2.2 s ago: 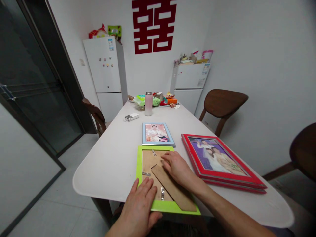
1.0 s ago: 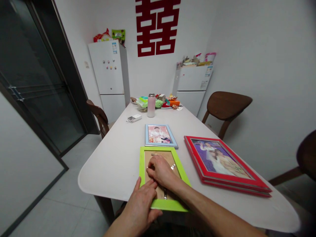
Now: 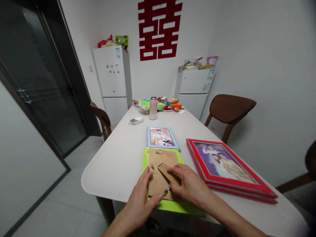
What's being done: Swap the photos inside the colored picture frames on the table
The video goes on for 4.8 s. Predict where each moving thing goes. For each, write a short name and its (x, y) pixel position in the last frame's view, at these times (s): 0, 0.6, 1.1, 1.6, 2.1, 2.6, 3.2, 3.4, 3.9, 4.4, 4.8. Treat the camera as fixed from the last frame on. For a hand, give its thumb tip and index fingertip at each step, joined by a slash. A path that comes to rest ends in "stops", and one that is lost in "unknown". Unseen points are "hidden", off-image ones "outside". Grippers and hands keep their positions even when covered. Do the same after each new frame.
brown backing board with stand: (166, 174) (125, 170) (125, 173) (121, 172) stops
photo of woman in gown with cream backing sheet: hidden (167, 175) (167, 175) (158, 165) (139, 173) (140, 174) (141, 168) (146, 156) (172, 175) (170, 175) (168, 174)
left hand: (158, 196)/(154, 174) (117, 170)/(116, 164) (132, 176)/(131, 161) (161, 179)/(163, 161) (121, 182)/(121, 171) (120, 186)/(122, 176) (142, 194)/(147, 174) (137, 172)/(139, 159) (152, 183)/(151, 169) (160, 200)/(160, 181) (160, 197)/(162, 184)
right hand: (173, 182)/(166, 172) (180, 176)/(180, 166) (185, 171)/(184, 156) (184, 169)/(185, 153) (185, 174)/(182, 164) (173, 173)/(170, 162) (149, 165)/(145, 162) (154, 158)/(151, 155) (180, 164)/(174, 155) (177, 165)/(170, 156) (175, 161)/(170, 159)

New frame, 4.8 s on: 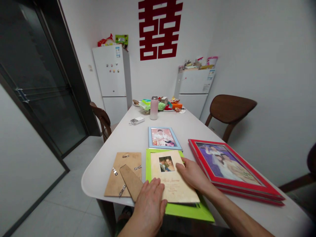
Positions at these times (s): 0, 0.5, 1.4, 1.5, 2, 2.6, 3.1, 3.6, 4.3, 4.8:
brown backing board with stand: (125, 174) (125, 174) (168, 178) stops
left hand: (165, 200)/(166, 186) (139, 208)/(141, 183) (167, 208)/(162, 182) (170, 208)/(165, 182) (172, 207)/(166, 186) (175, 219)/(165, 188) (173, 220)/(167, 189) (173, 219)/(166, 187) (172, 221)/(165, 198) (174, 225)/(170, 199)
right hand: (178, 162)/(174, 160) (170, 169)/(169, 162) (188, 200)/(178, 183) (190, 201)/(181, 184) (185, 187)/(179, 178) (186, 176)/(181, 173) (183, 206)/(170, 203) (160, 178)/(156, 178) (162, 155)/(162, 158) (163, 152)/(165, 156)

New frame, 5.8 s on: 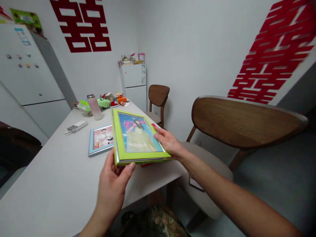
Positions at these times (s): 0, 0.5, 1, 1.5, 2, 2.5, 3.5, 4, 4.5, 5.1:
lime green picture frame: (139, 134) (151, 138) stops
photo of woman in gown with cream backing sheet: (139, 133) (151, 137) (152, 139) stops
light blue picture frame: (104, 138) (104, 138) (105, 138) (111, 179) (85, 169) (95, 185) (90, 190) stops
brown backing board with stand: hidden hidden hidden hidden (84, 176) (91, 184) (96, 184) (96, 184) (96, 184) (86, 183)
pink portrait photo with cream backing sheet: (104, 138) (104, 138) (106, 138) (113, 175) hidden hidden hidden hidden hidden hidden
left hand: (135, 161)/(123, 144) (145, 158)/(142, 149) (112, 152)/(108, 145) (123, 224)/(117, 194) (82, 201)/(72, 186) (78, 220)/(68, 200) (83, 210)/(80, 188) unknown
right hand: (153, 137)/(150, 130) (163, 134)/(160, 130) (134, 152)/(129, 145) (124, 173)/(121, 160) (99, 186)/(97, 168) (103, 194)/(97, 184) (111, 167)/(111, 167) (82, 185)/(86, 186) (99, 168)/(101, 167) (99, 185)/(96, 175)

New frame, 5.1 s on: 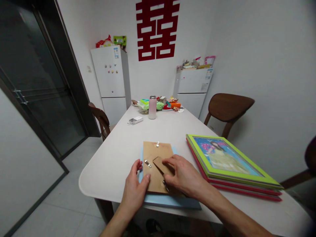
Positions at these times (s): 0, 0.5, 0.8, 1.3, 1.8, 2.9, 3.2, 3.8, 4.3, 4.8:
light blue picture frame: (165, 178) (165, 178) (165, 175) (167, 172) (168, 171) (163, 176) stops
brown backing board with stand: (160, 167) (123, 169) (121, 172) (113, 172) stops
pink portrait photo with cream backing sheet: hidden (164, 173) (164, 173) (166, 169) (164, 165) (139, 171) (138, 170) (156, 165) (165, 171) (163, 174)
left hand: (148, 174)/(141, 161) (116, 166)/(116, 164) (111, 168)/(109, 162) (174, 195)/(167, 169) (174, 186)/(174, 167) (128, 194)/(134, 171) (134, 195)/(141, 171) (143, 169)/(140, 158) (156, 194)/(153, 174) (158, 193)/(158, 180)
right hand: (167, 175)/(162, 164) (179, 170)/(177, 160) (181, 169)/(180, 157) (183, 168)/(183, 151) (181, 166)/(182, 152) (168, 185)/(158, 172) (151, 169)/(151, 155) (166, 160)/(161, 153) (172, 163)/(165, 155) (170, 165)/(174, 157)

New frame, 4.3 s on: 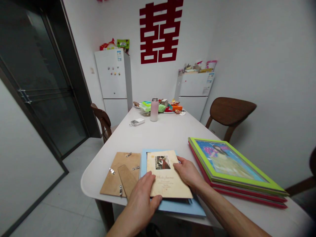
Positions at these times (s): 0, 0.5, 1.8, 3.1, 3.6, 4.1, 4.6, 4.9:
brown backing board with stand: (122, 174) (122, 174) (167, 174) stops
left hand: (158, 196)/(155, 176) (160, 196)/(161, 182) (160, 198)/(156, 180) (166, 213)/(161, 190) (163, 213)/(159, 195) (163, 213)/(158, 195) (162, 212)/(159, 194) (163, 213)/(159, 192)
right hand: (174, 165)/(168, 158) (173, 168)/(177, 159) (185, 196)/(175, 181) (178, 189)/(169, 185) (170, 192)/(163, 196) (166, 193)/(163, 196) (158, 175)/(155, 176) (150, 171)/(150, 175)

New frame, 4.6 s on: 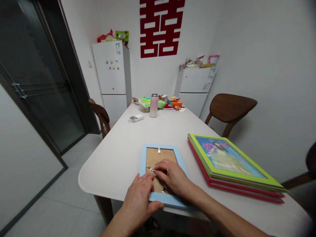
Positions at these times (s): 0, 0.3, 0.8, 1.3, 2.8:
light blue picture frame: (164, 173) (164, 173) (164, 173) (164, 173) (237, 146)
left hand: (161, 208)/(157, 191) (161, 209)/(158, 188) (161, 209)/(157, 189) (161, 209)/(156, 180) (223, 159)/(201, 141)
right hand: (157, 172)/(154, 173) (149, 168)/(148, 172) (159, 150)/(159, 151) (158, 149)/(160, 147) (253, 150)/(245, 138)

